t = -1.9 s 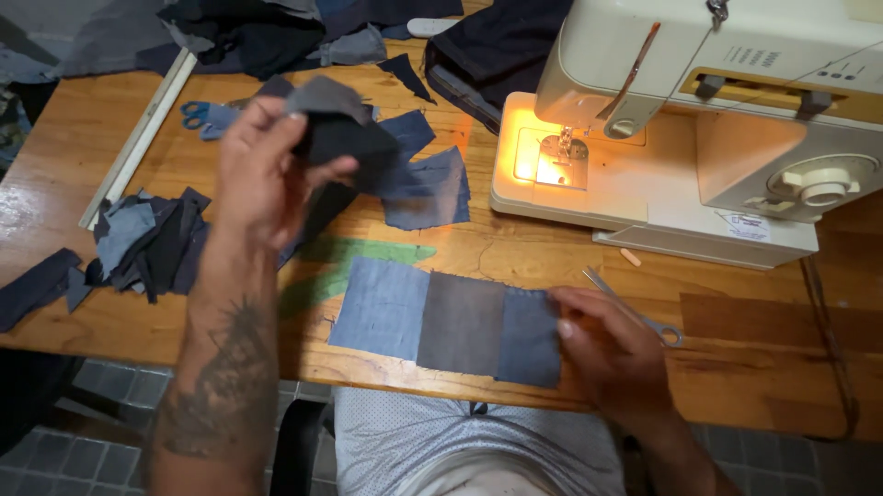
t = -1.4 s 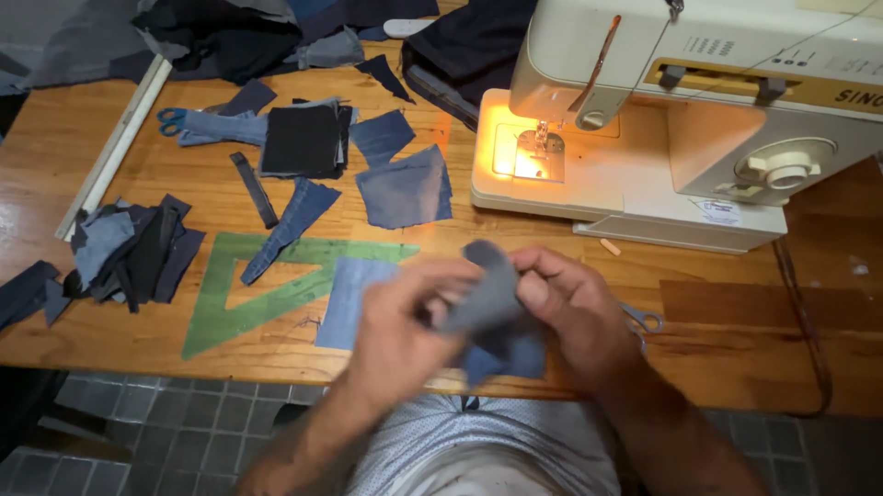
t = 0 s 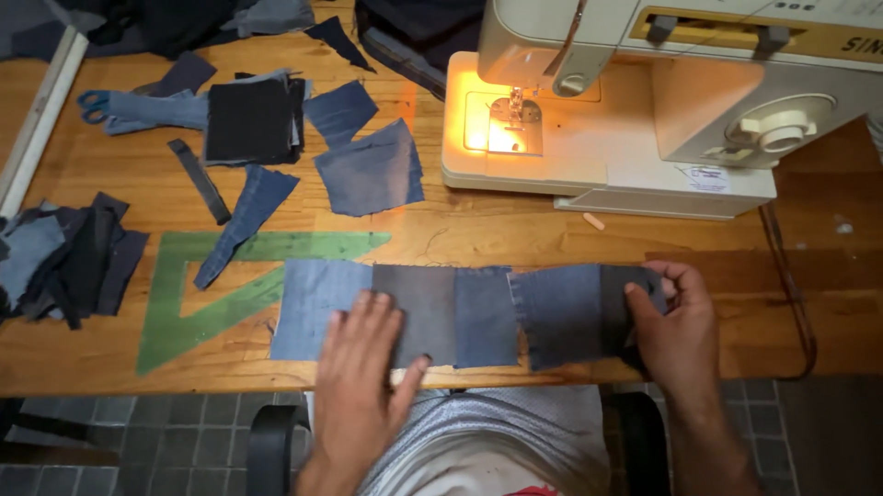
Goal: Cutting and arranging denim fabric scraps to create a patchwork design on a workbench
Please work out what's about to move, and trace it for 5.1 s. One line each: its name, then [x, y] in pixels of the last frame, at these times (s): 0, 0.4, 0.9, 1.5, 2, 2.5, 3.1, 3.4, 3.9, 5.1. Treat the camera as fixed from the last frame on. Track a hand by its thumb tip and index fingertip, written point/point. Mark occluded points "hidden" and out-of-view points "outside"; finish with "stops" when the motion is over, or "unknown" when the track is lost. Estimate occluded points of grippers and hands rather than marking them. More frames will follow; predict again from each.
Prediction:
three-panel denim patchwork strip: [411, 316] [408, 316] [408, 316] [408, 316] [408, 316] [408, 316] [410, 320] [418, 325] [422, 340] [399, 325]
blue and charcoal two-panel denim piece: [593, 314] [592, 312] [592, 315] [590, 316] [603, 317] [605, 320] [610, 333] [611, 333] [599, 323] [81, 136]
left hand: [426, 363]/[401, 314] [548, 429]/[553, 363] [539, 416]/[532, 361] [536, 416]/[533, 364] [541, 434]/[550, 373] [532, 429]/[540, 376] [523, 416]/[518, 363] [487, 403]/[512, 376] [537, 411]/[533, 367] [13, 124]/[25, 124]
right hand: [633, 286]/[646, 268] [627, 292]/[641, 266] [632, 305]/[646, 259] [665, 299]/[684, 255] [683, 292]/[698, 261] [685, 297]/[699, 264] [556, 376]/[557, 351] [557, 367]/[559, 350] [579, 327]/[582, 323] [489, 331]/[484, 312]

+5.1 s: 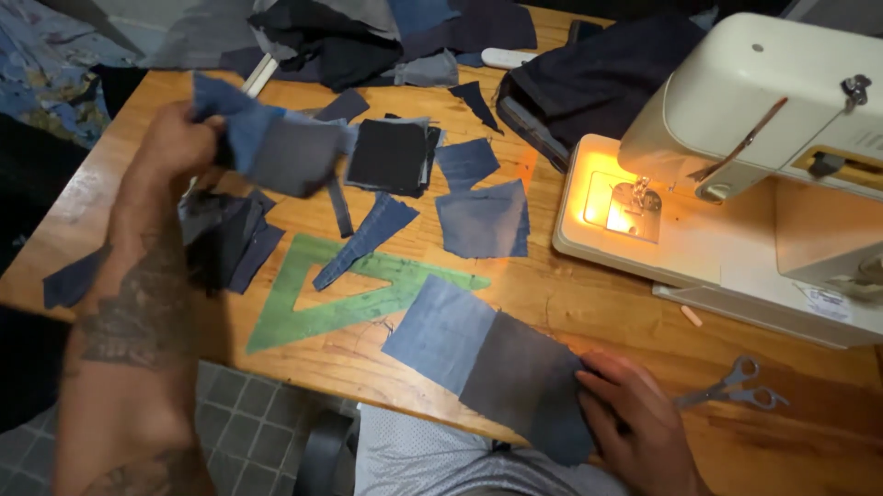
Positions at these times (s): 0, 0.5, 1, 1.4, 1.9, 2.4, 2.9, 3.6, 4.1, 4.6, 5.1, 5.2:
three-panel denim patchwork strip: [513, 372] [512, 364] [526, 350] stops
gray-blue and charcoal two-panel denim piece: [388, 154] [397, 144] [396, 141] [396, 140] [346, 113] [527, 267] [557, 274] [557, 254] [557, 272] [545, 280] [635, 386] [641, 393]
light blue and navy folded denim piece: hidden hidden hidden hidden [392, 147] [407, 176] [414, 202] stops
left hand: [220, 123]/[225, 124] [415, 204]/[411, 169] [417, 186]/[414, 174] [416, 172]/[410, 169] [305, 97]/[313, 107] [480, 254]/[488, 253] [540, 317]/[535, 256] [544, 292]/[549, 270] [531, 278]/[525, 270] [447, 235]/[455, 235] [569, 358]/[559, 349] [571, 361]/[563, 349]
right hand: [582, 399]/[580, 379] [561, 428]/[566, 382] [581, 373]/[566, 347] [584, 369]/[573, 350] [586, 368]/[574, 349] [497, 352]/[539, 325] [554, 299]/[567, 302] [555, 281]/[570, 281] [576, 304]/[599, 302] [670, 275]/[683, 249] [742, 389]/[756, 366] [744, 392]/[761, 364]

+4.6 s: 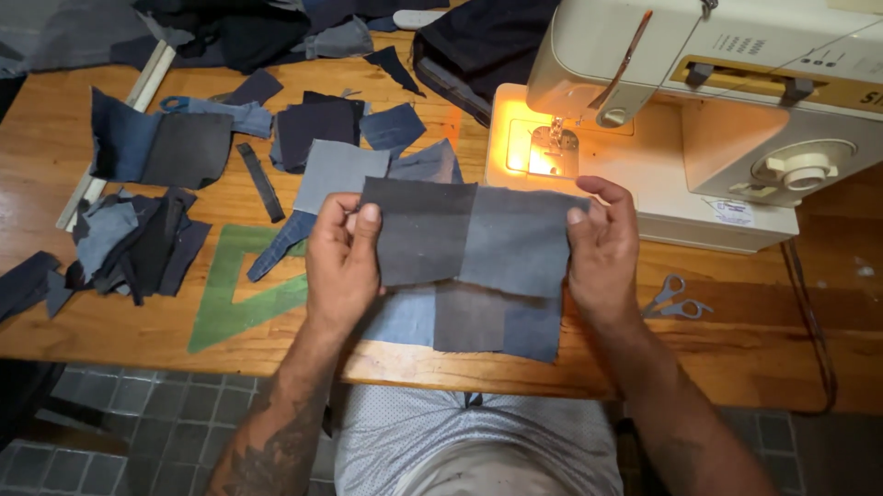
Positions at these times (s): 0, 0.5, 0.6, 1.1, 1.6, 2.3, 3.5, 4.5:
three-panel denim patchwork strip: [466, 317] [466, 317] [466, 317] [466, 317] [466, 317] [463, 302] [542, 317] [534, 309]
gray-blue and charcoal two-panel denim piece: [470, 236] [577, 320] [585, 325] [615, 332] [625, 333] [335, 310] [344, 294] [345, 302]
left hand: [365, 206]/[375, 205] [507, 308]/[498, 301] [509, 310]/[502, 301] [265, 220]/[252, 228] [265, 213]/[249, 203] [391, 277]/[376, 285] [322, 327]/[282, 314] [374, 277]/[361, 251]
right hand: [582, 212]/[590, 185] [666, 309]/[676, 286] [668, 311]/[680, 284] [700, 324]/[715, 291] [699, 316]/[715, 286] [510, 317]/[512, 289] [604, 367]/[595, 310] [490, 344]/[496, 289]

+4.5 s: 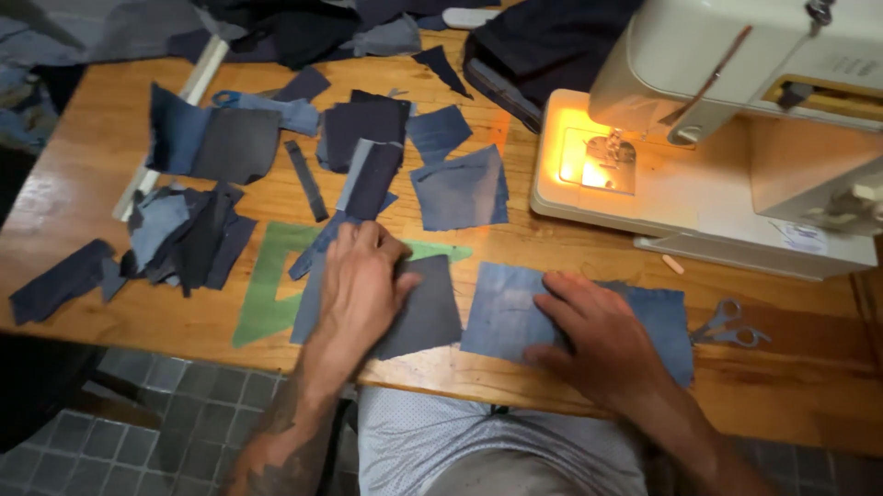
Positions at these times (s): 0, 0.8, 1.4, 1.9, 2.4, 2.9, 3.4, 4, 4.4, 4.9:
three-panel denim patchwork strip: [579, 324] [583, 331] [588, 322] [613, 308] stops
gray-blue and charcoal two-panel denim piece: [393, 306] [349, 269] [331, 242] [336, 265] stops
blue denim square with navy reverse: [458, 192] [458, 192] [458, 192] [465, 191] [486, 296] [468, 315] [481, 336] [525, 333] [511, 318] [496, 334]
left hand: [417, 280]/[406, 252] [459, 285]/[448, 271] [365, 263]/[346, 266] [432, 188]/[429, 194] [489, 355]/[491, 346] [474, 362]/[468, 368] [478, 324]/[455, 292] [490, 332]/[489, 314] [496, 337]/[476, 310] [494, 332]/[469, 277]
right hand: [531, 356]/[541, 299] [715, 332]/[702, 318] [607, 317]/[610, 299] [545, 340]/[551, 306] [551, 309]/[551, 294] [552, 333]/[560, 301] [549, 316]/[555, 284] [519, 313]/[516, 285] [517, 291]/[522, 286] [503, 309]/[506, 298]

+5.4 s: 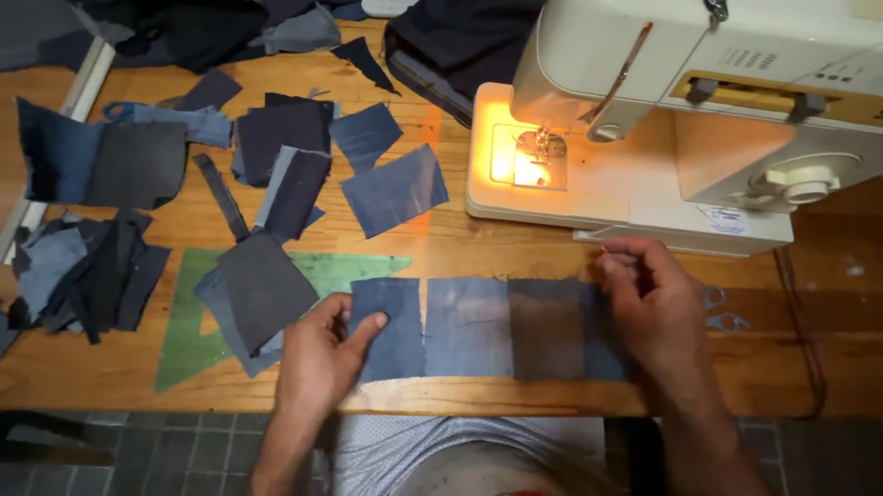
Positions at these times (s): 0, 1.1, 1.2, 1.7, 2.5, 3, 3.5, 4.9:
three-panel denim patchwork strip: [541, 329] [403, 255] [383, 205] [388, 113] [406, 109] stops
gray-blue and charcoal two-panel denim piece: [258, 296] [267, 272] [252, 266] [282, 192] [298, 138] hidden hidden hidden
light blue and navy folded denim piece: [292, 192] [292, 192] [292, 192] [278, 140] hidden hidden hidden hidden
blue denim square with navy reverse: [386, 328] [285, 307] [276, 308] [301, 186] [301, 137] [283, 128] stops
bunch of dark denim scraps: [102, 276] [102, 276] [102, 276] [102, 276] [102, 276] [102, 276] [90, 270] outside
left hand: [382, 317]/[351, 333] [256, 294]/[263, 284] [248, 291]/[251, 279] [280, 177]/[266, 148] [289, 145]/[265, 103] [290, 184]/[273, 150] [51, 280]/[34, 266] [143, 277]/[108, 248]
right hand: [609, 260]/[606, 247] [445, 218]/[426, 202] [427, 151]/[411, 124] [420, 106]/[404, 47] [381, 182]/[374, 163] [359, 192]/[364, 159] [369, 192]/[371, 159] [311, 254]/[301, 224]

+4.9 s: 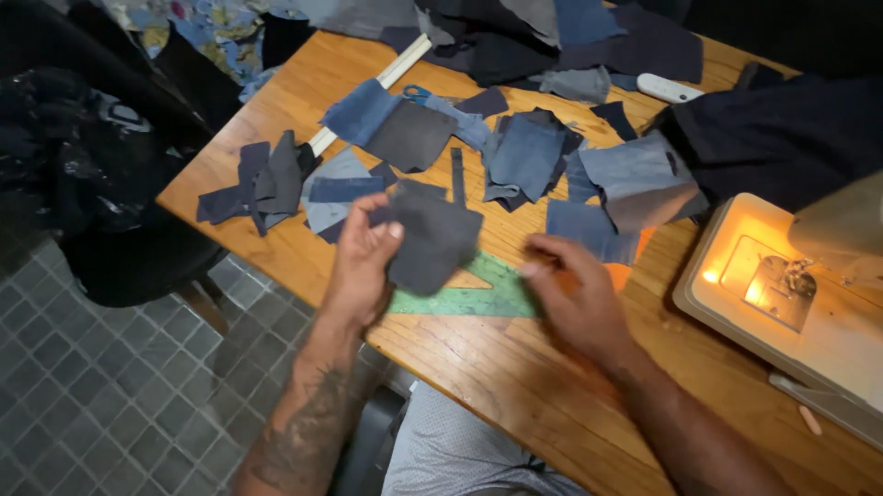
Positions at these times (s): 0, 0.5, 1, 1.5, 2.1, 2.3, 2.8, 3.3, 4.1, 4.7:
dark gray denim scrap: [433, 241] [475, 280] [469, 298] [472, 303] [470, 309] [481, 309] [627, 423] outside [675, 489] [538, 321]
light blue denim scrap: [335, 186] [335, 186] [335, 186] [346, 179] [328, 113] [317, 92] [556, 303] [681, 432] [672, 423] [672, 423]
narrow blue denim strip: [345, 189] [345, 189] [345, 189] [345, 189] [348, 127] [353, 147] stops
left hand: [400, 225]/[389, 192] [448, 280]/[443, 248] [456, 287]/[450, 251] [338, 167]/[341, 159] [313, 99]/[306, 100] [296, 89]/[304, 55] [534, 280]/[541, 261] [632, 412]/[653, 362] [630, 430]/[642, 416] [615, 442]/[632, 421]
right hand: [526, 269]/[529, 241] [519, 264]/[527, 253] [509, 270]/[508, 256] [509, 278]/[505, 266] [504, 286]/[500, 281] [512, 286]/[512, 281] [645, 384]/[644, 375] outside/[717, 490] [708, 462]/[715, 452] [553, 284]/[555, 279]

